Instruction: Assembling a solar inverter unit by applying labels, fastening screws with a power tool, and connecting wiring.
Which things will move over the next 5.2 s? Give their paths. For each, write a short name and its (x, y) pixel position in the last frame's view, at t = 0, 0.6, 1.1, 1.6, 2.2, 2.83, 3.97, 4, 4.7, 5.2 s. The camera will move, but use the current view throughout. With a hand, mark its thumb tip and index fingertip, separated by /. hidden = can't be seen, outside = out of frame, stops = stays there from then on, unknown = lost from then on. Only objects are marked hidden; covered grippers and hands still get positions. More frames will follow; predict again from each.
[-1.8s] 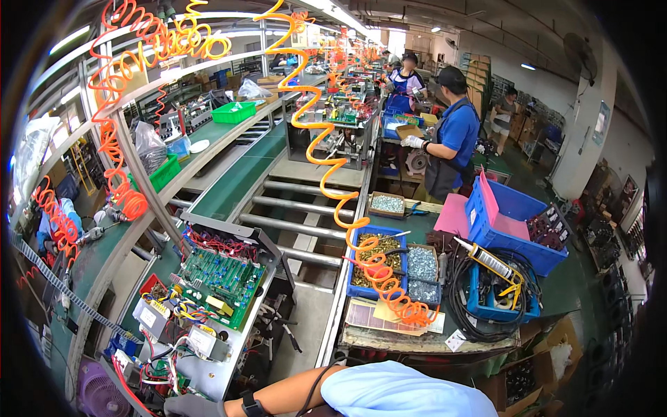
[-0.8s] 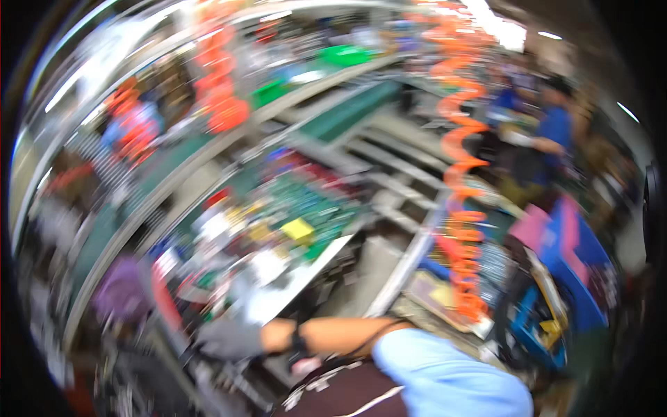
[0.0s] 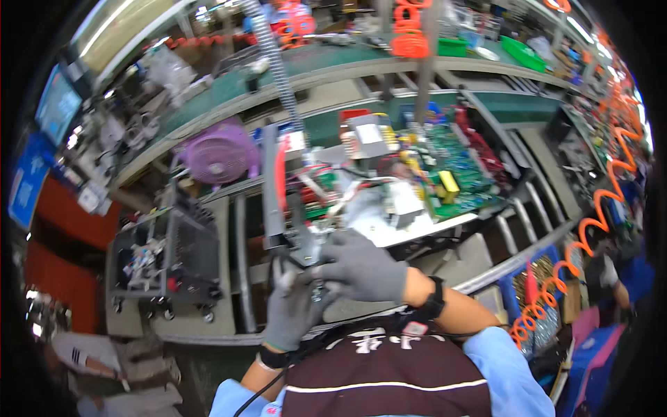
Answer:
left hand: (307, 293)/(314, 269) (284, 280)/(289, 281) (275, 278)/(275, 273) (271, 266)/(269, 270) (275, 267)/(269, 274) (273, 263)/(269, 270) (271, 267)/(272, 271) (271, 268)/(273, 271) (270, 266)/(274, 270) (287, 272)/(289, 272)
right hand: (331, 285)/(315, 275) (310, 226)/(308, 210) (284, 217)/(284, 210) (264, 222)/(266, 212) (267, 224)/(271, 217) (265, 226)/(268, 216) (267, 230)/(271, 222) (268, 231)/(271, 222) (268, 228)/(276, 221) (298, 248)/(303, 236)

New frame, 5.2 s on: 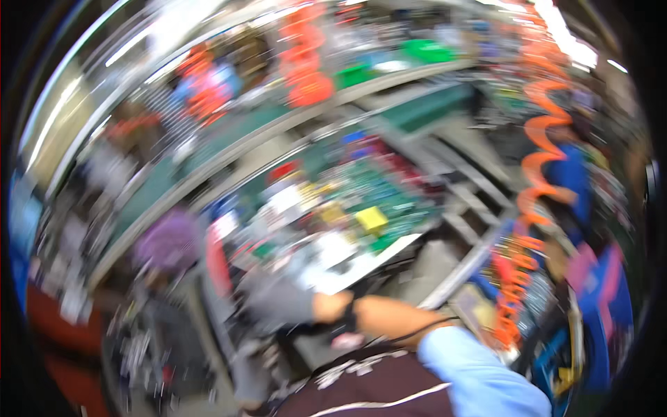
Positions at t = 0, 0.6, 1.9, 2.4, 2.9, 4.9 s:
pneumatic screwdriver: hidden (260, 106) (260, 106) (260, 106) (260, 106) (290, 94)
left hand: (257, 345)/(259, 344) (252, 347)/(277, 327) (236, 345)/(240, 351) (245, 326)/(224, 343) (243, 327)/(224, 341) (213, 362)/(208, 352)
right hand: (258, 322)/(259, 310) (289, 337)/(276, 333) (242, 301)/(240, 293) (238, 306)/(240, 299) (238, 306)/(237, 296) (298, 96)/(299, 99)

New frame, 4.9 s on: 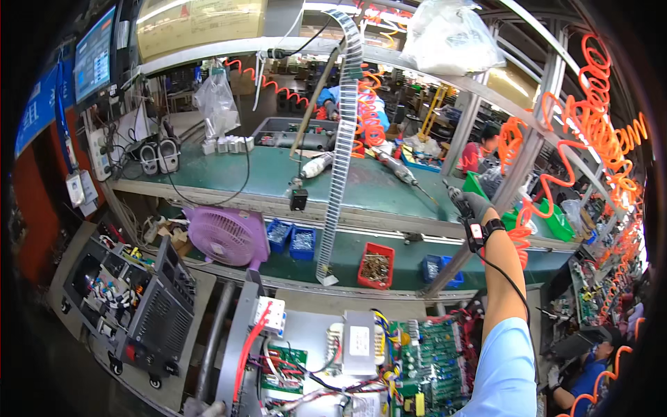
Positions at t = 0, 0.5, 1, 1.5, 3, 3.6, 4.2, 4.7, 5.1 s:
pneumatic screwdriver: (460, 201) (474, 263) outside (344, 401) (314, 398) (311, 414) (332, 410) (449, 203) (443, 200)
left hand: outside/(216, 401) (249, 411)/(229, 401) outside/(313, 415) (250, 410)/(198, 388) (254, 398)/(224, 389) (268, 412)/(219, 386) (248, 403)/(215, 382) (217, 409)/(214, 399) (217, 412)/(206, 400)
right hand: (457, 200)/(455, 204) (501, 302)/(479, 289) outside (370, 416)/(332, 392) (344, 406)/(292, 394) outside/(300, 407) outside/(330, 387) (447, 203)/(449, 200) (448, 180)/(447, 175)

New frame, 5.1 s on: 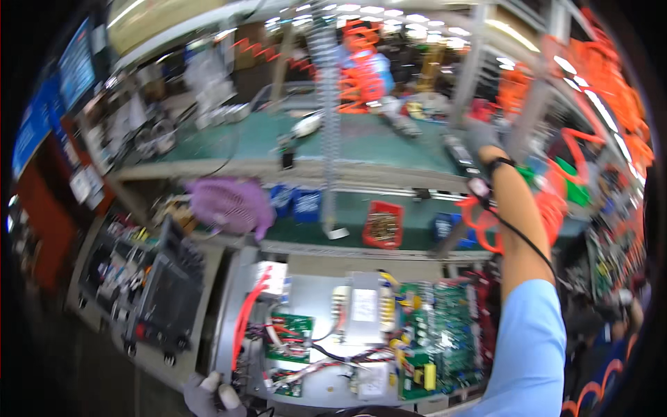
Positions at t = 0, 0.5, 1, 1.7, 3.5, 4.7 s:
left hand: (221, 388)/(211, 376) (232, 377)/(237, 376) outside outside (250, 316)/(256, 303) unknown

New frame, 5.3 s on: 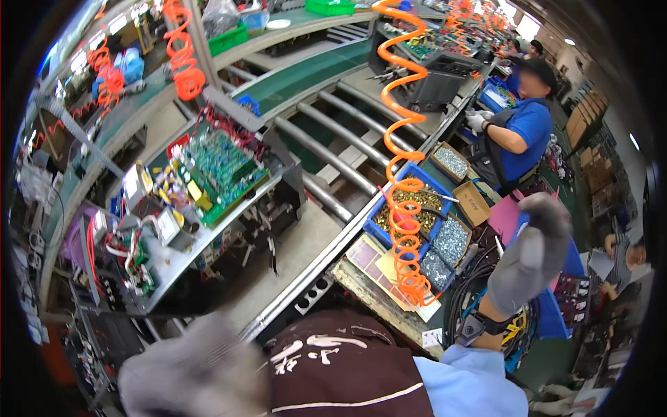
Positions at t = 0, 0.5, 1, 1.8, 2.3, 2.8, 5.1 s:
red glue squeeze bottle: (401, 221) (401, 221) (418, 214) (252, 221) (161, 241) (139, 257) (143, 306)
right hand: (533, 236)/(547, 208) (418, 231)/(425, 218) (412, 224)/(419, 221) (292, 226)/(288, 195) (161, 251)/(172, 226) (140, 269)/(149, 241) (194, 307)/(165, 288)

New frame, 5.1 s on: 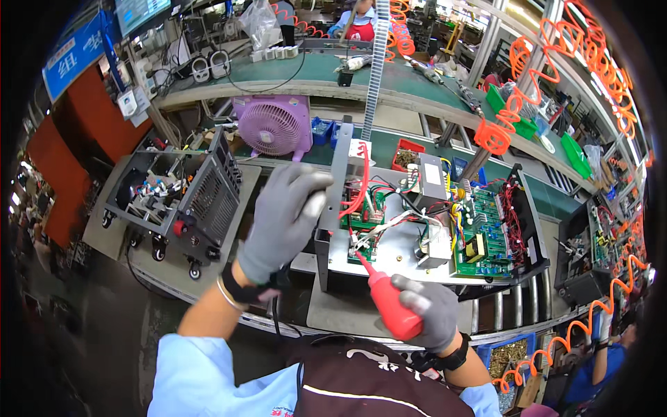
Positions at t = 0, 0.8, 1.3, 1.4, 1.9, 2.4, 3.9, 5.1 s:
red glue squeeze bottle: (392, 302) (344, 306) (396, 305) (421, 302) (450, 287) (387, 230) (392, 194) (419, 280)
black power cable: hidden (298, 251) (307, 240) (303, 244) (288, 263) (288, 263) (295, 256) hidden
left hand: (318, 199)/(326, 182) (289, 272)/(291, 261) (293, 264)/(300, 252) (318, 275)/(335, 261) (340, 273)/(345, 254) (332, 306)/(341, 290) (292, 292)/(301, 285) (325, 224)/(332, 211)
right hand: (388, 319)/(401, 295) (355, 316)/(346, 299) (391, 321)/(405, 298) (403, 314)/(439, 292) (445, 299)/(476, 274) (371, 245)/(385, 208) (380, 211)/(385, 175) (403, 291)/(435, 275)

